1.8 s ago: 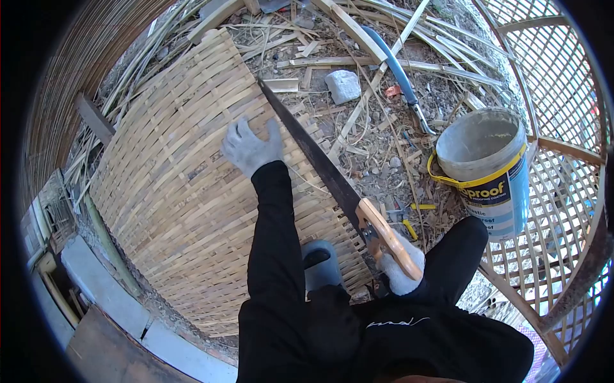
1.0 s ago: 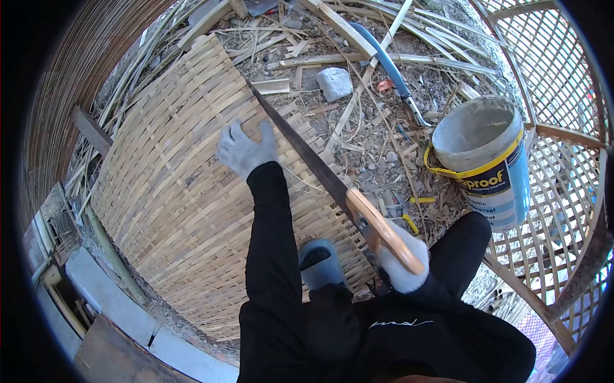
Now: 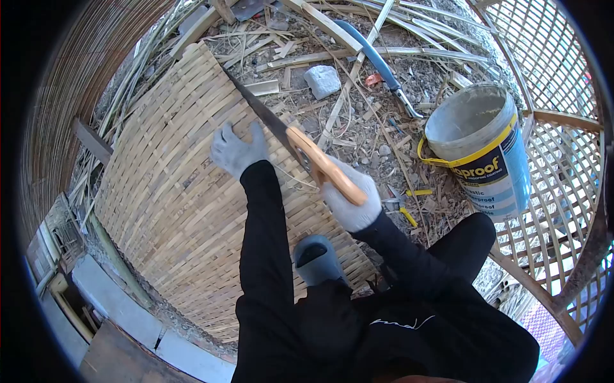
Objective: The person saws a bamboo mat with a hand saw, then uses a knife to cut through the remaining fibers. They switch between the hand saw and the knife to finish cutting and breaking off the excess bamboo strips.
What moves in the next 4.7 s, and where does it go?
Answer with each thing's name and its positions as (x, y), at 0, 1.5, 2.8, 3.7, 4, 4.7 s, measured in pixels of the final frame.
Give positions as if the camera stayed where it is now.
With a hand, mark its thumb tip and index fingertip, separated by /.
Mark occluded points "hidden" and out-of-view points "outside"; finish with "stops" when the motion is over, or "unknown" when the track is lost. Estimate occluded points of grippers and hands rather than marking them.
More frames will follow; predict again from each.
hand saw with wooden handle: (290, 139) (324, 179) (283, 135) (377, 130) (442, 174) (437, 173)
left hand: (254, 125)/(229, 124) (255, 125)/(229, 124) (254, 125)/(229, 124) (251, 123)/(228, 125) (262, 121)/(245, 113) (291, 98)/(277, 104)
right hand: (328, 188)/(324, 159) (359, 226)/(356, 202) (319, 182)/(314, 155) (431, 194)/(424, 153) (478, 228)/(482, 202) (457, 227)/(458, 188)

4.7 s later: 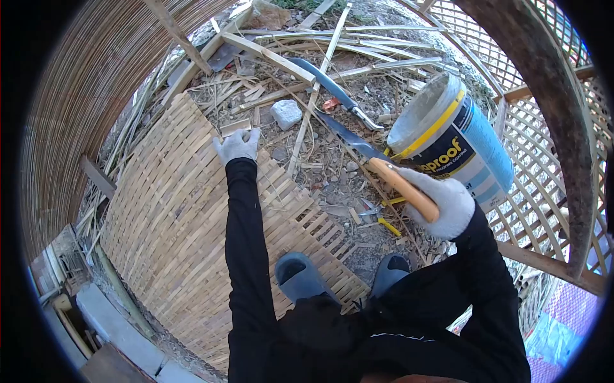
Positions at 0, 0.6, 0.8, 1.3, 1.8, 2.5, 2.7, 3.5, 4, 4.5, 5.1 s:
hand saw with wooden handle: (372, 159) (374, 160) (376, 160) (376, 159) (376, 158) (374, 160) (371, 159) (372, 162) (373, 160) (385, 144) (267, 184)
thin curved bamboo fiber: (280, 209) (280, 209) (280, 209) (280, 209) (280, 209) (280, 209) (280, 209) (297, 149) hidden hidden hidden
left hand: (257, 130)/(248, 138) (228, 121)/(233, 132) (243, 118)/(237, 130) (247, 121)/(233, 129) (220, 97)/(215, 116) (215, 124)/(215, 120) (264, 195)/(249, 185) (285, 140)/(282, 141) (358, 256)/(350, 253) (234, 172)/(227, 169) (232, 165)/(226, 166)
right hand: (411, 209)/(398, 167) (413, 210)/(399, 171) (414, 211)/(405, 173) (414, 208)/(403, 170) (412, 210)/(404, 171) (415, 209)/(405, 170) (415, 208)/(404, 170) (414, 209)/(404, 173) (416, 204)/(407, 170) (432, 201)/(435, 167) (298, 231)/(302, 203)

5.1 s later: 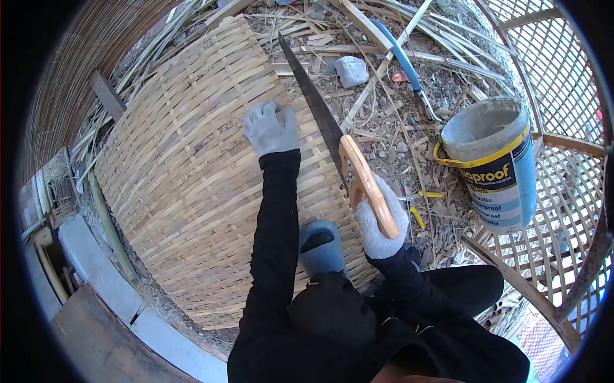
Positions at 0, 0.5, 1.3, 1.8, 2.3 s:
hand saw with wooden handle: (338, 144) (339, 176) (326, 150) (318, 137) (317, 124)
right hand: (360, 206)/(373, 176) (359, 236)/(369, 206) (345, 216)/(357, 180) (337, 206)/(349, 171) (333, 188)/(345, 157)

